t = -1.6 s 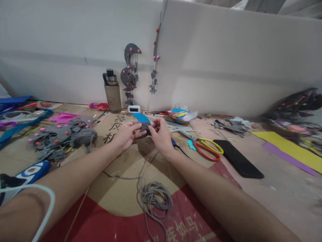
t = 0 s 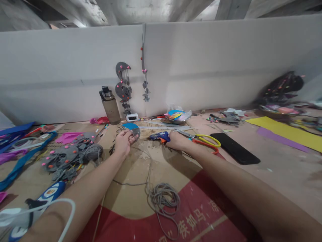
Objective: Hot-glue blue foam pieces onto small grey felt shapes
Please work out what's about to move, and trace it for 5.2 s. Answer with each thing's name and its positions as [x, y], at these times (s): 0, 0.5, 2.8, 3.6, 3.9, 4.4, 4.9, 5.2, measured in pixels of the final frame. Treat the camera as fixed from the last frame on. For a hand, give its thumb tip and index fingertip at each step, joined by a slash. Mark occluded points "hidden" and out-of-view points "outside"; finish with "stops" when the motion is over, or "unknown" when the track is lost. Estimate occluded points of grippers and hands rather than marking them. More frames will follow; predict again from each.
blue hot glue gun: [162, 136] [166, 125] [155, 126] [153, 130] [153, 129] [151, 131] stops
right hand: [167, 144]/[169, 140] [166, 134]/[167, 132] [154, 135]/[151, 131] [152, 139]/[149, 131] [153, 138]/[149, 134] [152, 139]/[149, 135] stops

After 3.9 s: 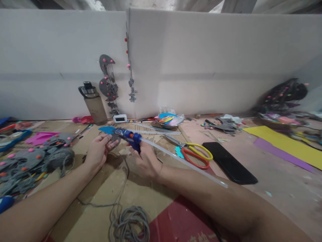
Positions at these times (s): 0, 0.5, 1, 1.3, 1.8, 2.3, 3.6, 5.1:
blue crescent partly wrapped in grey yarn: [110, 132] [112, 134] [114, 134] [115, 134] [114, 134] [114, 134] [111, 134] [119, 134]
blue hot glue gun: [131, 137] [128, 139] [126, 140] [127, 140] [128, 141] [128, 140] [131, 137] [131, 150]
left hand: [113, 135]/[110, 138] [115, 136]/[112, 140] [116, 138]/[114, 140] [116, 137]/[114, 139] [116, 138]/[114, 139] [115, 137]/[113, 139] [111, 136]/[109, 138] [118, 138]/[118, 137]
right hand: [131, 147]/[128, 142] [131, 148]/[129, 143] [130, 149]/[128, 143] [130, 149]/[128, 142] [130, 149]/[129, 141] [131, 148]/[129, 141] [133, 146]/[133, 142] [119, 147]/[124, 142]

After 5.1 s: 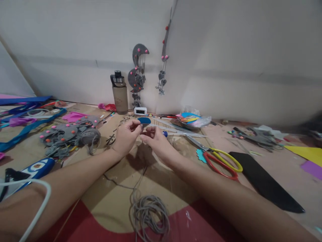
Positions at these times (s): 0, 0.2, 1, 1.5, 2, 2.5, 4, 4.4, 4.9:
blue crescent partly wrapped in grey yarn: [144, 122] [146, 123] [148, 128] [149, 128] [149, 128] [150, 129] [150, 130] [154, 130] [150, 130]
left hand: [143, 126]/[142, 125] [145, 127]/[144, 126] [146, 129]/[144, 130] [147, 130]/[144, 132] [148, 130]/[144, 131] [146, 129]/[146, 131] [147, 130]/[148, 131] [152, 133]/[148, 131] [156, 139]/[150, 134]
right hand: [143, 135]/[147, 131] [149, 131]/[149, 133] [158, 128]/[157, 130] [156, 128]/[156, 130] [156, 127]/[157, 131] [157, 129]/[158, 133] [156, 131]/[158, 135] [159, 128]/[160, 132] [155, 132]/[153, 135]

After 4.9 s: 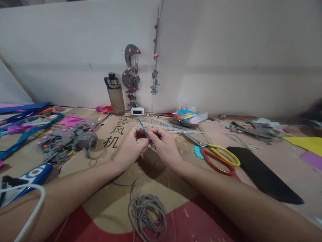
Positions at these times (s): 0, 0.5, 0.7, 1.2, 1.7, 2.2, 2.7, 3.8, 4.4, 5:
blue crescent partly wrapped in grey yarn: [144, 130] [147, 129] [148, 129] [148, 129] [131, 120] [128, 117] [134, 122] [138, 124] stops
blue hot glue gun: [153, 138] [153, 138] [153, 138] [153, 138] [153, 138] [153, 136] [170, 118] [150, 132] stops
left hand: [150, 139]/[145, 134] [146, 135]/[145, 132] [146, 133]/[144, 132] [143, 131]/[142, 132] [128, 121]/[126, 123] [124, 119]/[123, 121] [130, 124]/[129, 125] [135, 126]/[132, 128] stops
right hand: [149, 132]/[147, 135] [149, 135]/[144, 135] [149, 136]/[144, 134] [149, 136]/[144, 134] [135, 154]/[137, 157] [158, 142]/[160, 142] [164, 128]/[166, 122] [149, 140]/[149, 138] stops

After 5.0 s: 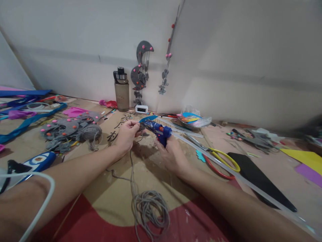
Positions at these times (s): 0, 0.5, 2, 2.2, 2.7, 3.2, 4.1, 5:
blue crescent partly wrapped in grey yarn: [145, 121] [145, 121] [140, 116] [141, 116] [146, 110] [149, 116] [150, 121] [150, 122]
blue hot glue gun: [160, 130] [161, 129] [167, 132] [164, 136] [161, 137] [154, 138] stops
left hand: [142, 123]/[139, 125] [142, 122]/[138, 125] [137, 118]/[133, 120] [137, 116]/[133, 118] [141, 114]/[140, 114] [143, 117]/[142, 118] [145, 121]/[143, 121] [144, 123]/[141, 123]
right hand: [156, 139]/[155, 135] [157, 138]/[156, 132] [163, 139]/[167, 141] [165, 138]/[173, 144] [147, 132]/[154, 123] [146, 127]/[149, 125] [153, 127]/[151, 127] [158, 124]/[156, 125]

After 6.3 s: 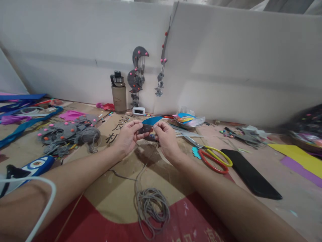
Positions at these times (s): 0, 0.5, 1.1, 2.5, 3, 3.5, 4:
blue crescent partly wrapped in grey yarn: [149, 124] [149, 126] [148, 123] [147, 123] [148, 125] [142, 120] [136, 120]
left hand: [143, 125]/[142, 124] [145, 127]/[145, 127] [148, 128]/[151, 128] [147, 124]/[147, 125] [148, 126]/[149, 125] [141, 120]/[140, 123] [135, 120]/[133, 121]
right hand: [154, 125]/[154, 129] [151, 128]/[151, 131] [150, 129]/[148, 128] [152, 127]/[150, 126] [153, 125]/[151, 128] [150, 130]/[148, 131] [129, 155]/[125, 160]

